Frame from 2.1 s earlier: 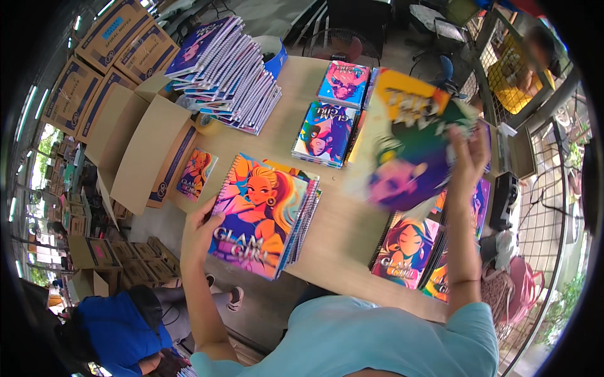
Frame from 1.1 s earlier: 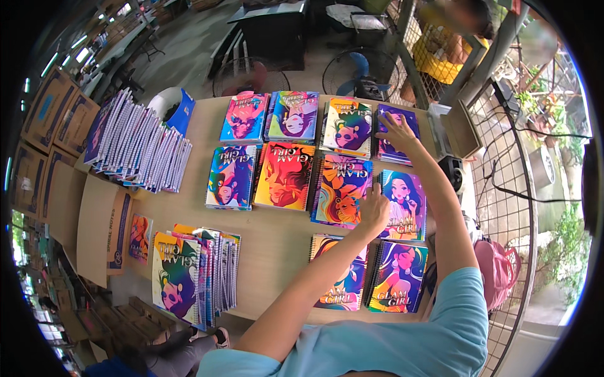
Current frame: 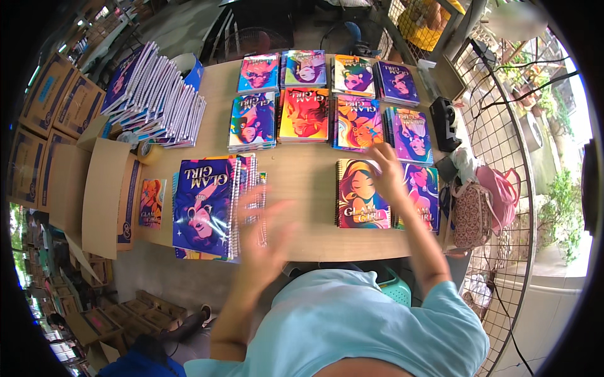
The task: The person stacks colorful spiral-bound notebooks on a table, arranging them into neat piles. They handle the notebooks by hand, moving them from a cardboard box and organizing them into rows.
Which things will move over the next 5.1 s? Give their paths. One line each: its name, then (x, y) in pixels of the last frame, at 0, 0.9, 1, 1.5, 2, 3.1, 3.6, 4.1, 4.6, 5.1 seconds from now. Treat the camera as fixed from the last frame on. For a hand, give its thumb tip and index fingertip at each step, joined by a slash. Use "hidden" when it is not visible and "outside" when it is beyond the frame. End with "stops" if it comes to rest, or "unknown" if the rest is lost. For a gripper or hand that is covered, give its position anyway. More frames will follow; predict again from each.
headband-girl notebook: (363, 193) (168, 226) hidden hidden hidden hidden hidden hidden hidden hidden
purple rainbow-swirl notebook: (420, 196) (201, 191) (193, 206) (203, 192) (172, 191) (172, 191) hidden hidden hidden hidden
blue dark-haired-girl notebook: (253, 120) (253, 120) (253, 120) (253, 120) (253, 120) (186, 55) (157, 202) hidden hidden hidden
pink and sky-blue notebook: (259, 73) (259, 73) (259, 73) (259, 73) (259, 73) (262, 56) (176, 173) (163, 180) (163, 180) hidden
red and yellow notebook: (305, 114) (305, 114) (305, 114) (305, 114) (305, 114) (305, 114) (305, 114) (305, 114) (296, 99) (167, 227)
lime and lavender notebook: (305, 69) (305, 69) (305, 69) (305, 69) (305, 69) (305, 69) (305, 69) (305, 69) (311, 53) (184, 178)
stack of assorted spiral notebooks: (222, 209) (222, 209) (207, 216) (210, 205) (192, 212) stops
left hand: (297, 226)/(285, 203) (164, 198)/(167, 187) (169, 203)/(170, 192) (181, 209)/(197, 202) (192, 248)/(196, 246) (149, 56)/(148, 52) (137, 181)/(146, 179) (319, 150)/(323, 136) (300, 101)/(309, 97) (132, 183)/(145, 180)
right hand: (368, 168)/(365, 155) (239, 179)/(246, 155) (226, 192)/(246, 159) (262, 190)/(245, 191) (256, 174)/(265, 163) (276, 53)/(282, 42) (205, 168)/(223, 137) (316, 79)/(325, 73) (320, 56)/(325, 47) (198, 195)/(215, 156)

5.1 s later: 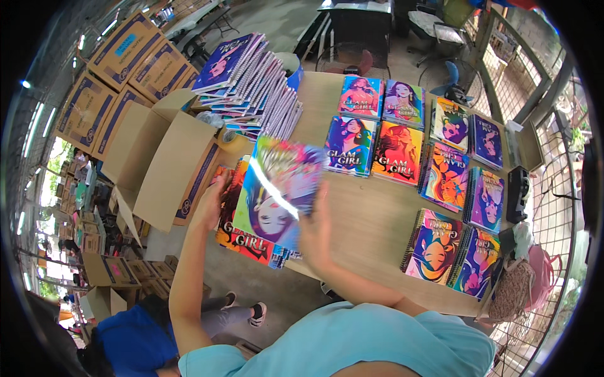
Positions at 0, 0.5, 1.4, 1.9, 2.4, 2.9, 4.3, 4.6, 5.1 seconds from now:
red and yellow notebook: (241, 226) (237, 249) hidden hidden hidden hidden hidden hidden hidden
lime and lavender notebook: (280, 191) (254, 201) hidden hidden hidden hidden hidden hidden hidden
orange ponytail-girl notebook: (445, 176) (445, 176) (246, 200) hidden hidden hidden hidden hidden hidden
cream and green sunglasses-girl notebook: (450, 124) (451, 122) (356, 150) (265, 197) (265, 197) (265, 197) hidden hidden hidden
dark purple notebook: (487, 141) (487, 141) (487, 141) (487, 141) (484, 144) (507, 97) (250, 205) hidden hidden
lilac and teal notebook: (486, 199) (486, 199) (486, 199) (486, 199) (483, 195) (505, 203) hidden hidden hidden
headband-girl notebook: (433, 246) (433, 246) (433, 246) (433, 246) (433, 246) (433, 246) (445, 252) (269, 208) (238, 254)
purple rainbow-swirl notebook: (477, 262) (477, 262) (477, 262) (477, 262) (477, 262) (477, 262) (484, 263) (440, 233) (251, 201)
left hand: (219, 176)/(230, 174) (438, 208)/(449, 194) (229, 157)/(235, 158) (329, 242)/(339, 179) (500, 214)/(509, 206) (487, 200)/(493, 194) (457, 263)/(464, 261) (230, 171)/(239, 161) (192, 194)/(200, 176)
right hand: (293, 214)/(320, 182) (450, 142)/(455, 140) (397, 159)/(410, 136) (405, 170)/(429, 150) (486, 152)/(502, 146) (507, 136)/(508, 128) (498, 261)/(505, 260) (474, 225)/(505, 189) (303, 180)/(337, 146)

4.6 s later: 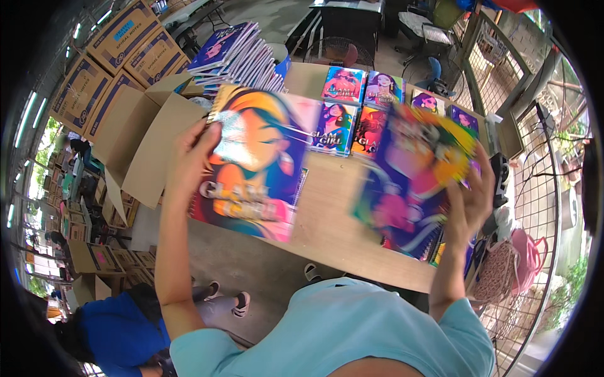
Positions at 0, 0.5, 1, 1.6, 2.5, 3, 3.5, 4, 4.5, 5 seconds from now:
headband-girl notebook: (253, 162) (220, 217) hidden hidden hidden hidden hidden hidden hidden hidden
purple rainbow-swirl notebook: (415, 179) (235, 165) (235, 165) hidden hidden hidden hidden hidden hidden hidden
blue dark-haired-girl notebook: (333, 127) (333, 127) (331, 129) (260, 131) (203, 154) (203, 154) hidden hidden hidden hidden
pink and sky-blue notebook: (343, 85) (343, 85) (341, 84) (350, 31) (237, 158) (237, 158) hidden hidden hidden hidden
red and yellow notebook: (370, 132) (370, 132) (370, 132) (370, 132) (370, 132) (358, 115) (217, 210) (246, 110) (246, 110) hidden
lime and lavender notebook: (384, 90) (384, 90) (384, 90) (384, 90) (384, 90) (388, 92) (232, 142) (236, 168) (236, 168) hidden
orange ponytail-girl notebook: (424, 155) (424, 155) (424, 155) (424, 155) (424, 155) (424, 155) (424, 155) (424, 155) (346, 141) (198, 172)
cream and green sunglasses-girl notebook: (428, 103) (428, 103) (428, 103) (428, 103) (428, 103) (428, 103) (428, 103) (426, 108) (421, 87) (236, 155)
left hand: (219, 125)/(227, 120) (179, 155)/(188, 142) (318, 129)/(299, 121) (215, 131)/(205, 111) (368, 136)/(356, 129) (315, 136)/(300, 109) (195, 164)/(198, 150) (414, 157)/(406, 150) (305, 137)/(297, 118) (190, 149)/(203, 148)
right hand: (449, 177)/(476, 144) (285, 144)/(317, 111) (335, 92)/(322, 85) (379, 21)/(381, 12) (377, 97)/(365, 91) (385, 87)/(379, 83) (272, 108)/(294, 97) (419, 114)/(410, 106) (435, 87)/(436, 82) (249, 145)/(287, 127)

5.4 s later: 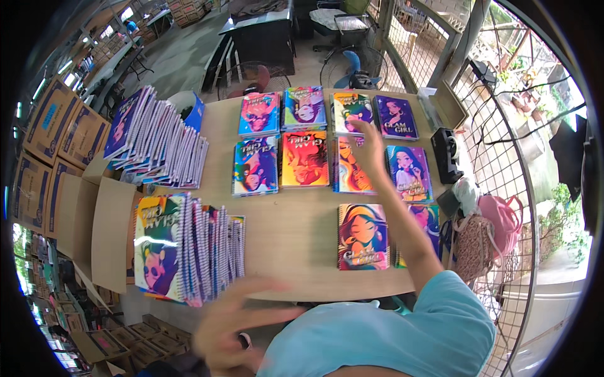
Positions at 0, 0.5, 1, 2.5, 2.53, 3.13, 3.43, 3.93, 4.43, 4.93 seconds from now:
dark purple notebook: (396, 117) (389, 117) (398, 76) (156, 234) (156, 234) hidden hidden hidden hidden hidden
headband-girl notebook: (363, 237) (363, 237) (363, 237) (360, 234) (361, 235) (130, 273) (154, 296) hidden hidden hidden
purple rainbow-swirl notebook: (423, 231) (423, 231) (423, 231) (423, 231) (414, 237) (141, 251) (146, 240) (146, 240) (146, 240) hidden
blue dark-haired-girl notebook: (256, 165) (256, 165) (256, 165) (256, 165) (256, 165) (256, 165) (256, 165) (253, 165) (251, 160) (153, 253)
pink and sky-blue notebook: (260, 113) (260, 113) (260, 113) (260, 113) (260, 113) (260, 113) (260, 113) (258, 113) (265, 80) (233, 160)
left hand: (267, 330)/(262, 285) (388, 173)/(383, 166) (395, 173)/(383, 171) (349, 236)/(335, 230) (348, 237)/(336, 232) (117, 241)/(128, 233) (116, 281)/(115, 255) (272, 168)/(277, 164) (259, 157)/(262, 153) (113, 239)/(117, 227)
right hand: (349, 137)/(352, 123) (380, 126)/(372, 122) (433, 86)/(432, 79) (408, 235)/(401, 231) (409, 236)/(402, 232) (172, 223)/(180, 183) (197, 203)/(221, 162) (268, 122)/(280, 118) (275, 96)/(282, 86) (305, 133)/(297, 121)

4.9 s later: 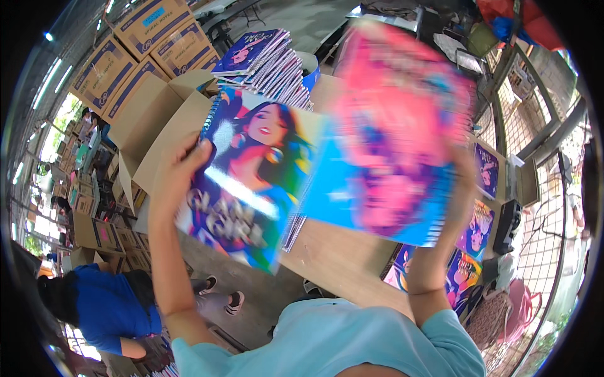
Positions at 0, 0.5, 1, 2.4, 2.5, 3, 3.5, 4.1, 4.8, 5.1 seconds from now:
pink and sky-blue notebook: (392, 137) (245, 163) (245, 163) hidden hidden hidden hidden hidden hidden hidden
lime and lavender notebook: (419, 121) (419, 121) (418, 121) (243, 163) (243, 163) (243, 163) hidden hidden hidden hidden
orange ponytail-girl notebook: (443, 196) (443, 196) (443, 196) (443, 196) (443, 196) (443, 196) (241, 165) hidden hidden hidden
cream and green sunglasses-girl notebook: (456, 150) (456, 150) (456, 150) (456, 150) (455, 146) (453, 148) (444, 128) (244, 157) stops
left hand: (218, 141)/(224, 133) (192, 148)/(194, 131) (415, 180)/(424, 176) (396, 288)/(420, 265) (432, 250)/(446, 242) (456, 210)/(460, 211) (198, 125)/(202, 115) (194, 152)/(200, 118) (493, 239)/(502, 232) (490, 232)/(494, 231)
right hand: (452, 149)/(445, 136) (307, 152)/(352, 123) (420, 131)/(432, 133) (444, 173)/(451, 166) (460, 169)/(464, 168) (463, 155)/(475, 151) (477, 150)/(484, 125) (381, 178)/(419, 159) (483, 180)/(500, 179) (503, 174)/(508, 168)

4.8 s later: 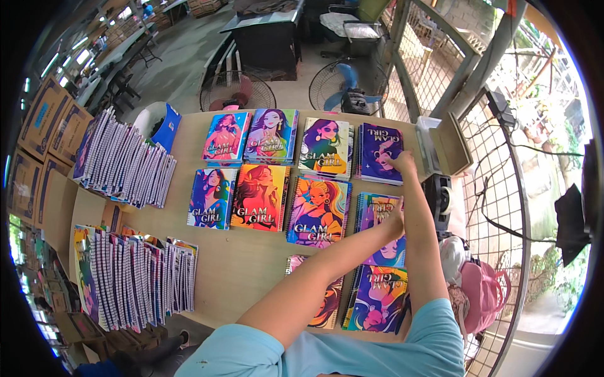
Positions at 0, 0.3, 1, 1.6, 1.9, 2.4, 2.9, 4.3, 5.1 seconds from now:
dark purple notebook: (381, 153) (387, 154) (76, 291) (98, 257) (97, 267) (97, 267) (97, 267) (148, 206) (115, 193)
orange ponytail-girl notebook: hidden hidden hidden (121, 256) (126, 250) (75, 270) (187, 334) (239, 300) (239, 300)
stack of assorted spiral notebooks: (137, 278) (137, 278) (137, 278) (129, 265) (112, 273) (112, 273) (112, 273) (153, 216) (131, 202)
left hand: (417, 228)/(428, 215) (398, 233)/(405, 230) (67, 252)/(84, 238) (137, 270)/(145, 261) (136, 255)/(122, 249) (83, 290)/(80, 286) (58, 305)/(53, 276) (131, 233)/(142, 231) (142, 275)/(145, 275)
right hand: (387, 161)/(411, 151) (410, 147)/(414, 137) (98, 256)/(104, 229) (199, 259)/(211, 258) (211, 263)/(221, 259) (168, 302)/(198, 287) (207, 337)/(231, 321) (167, 239)/(179, 236) (191, 279)/(197, 272)

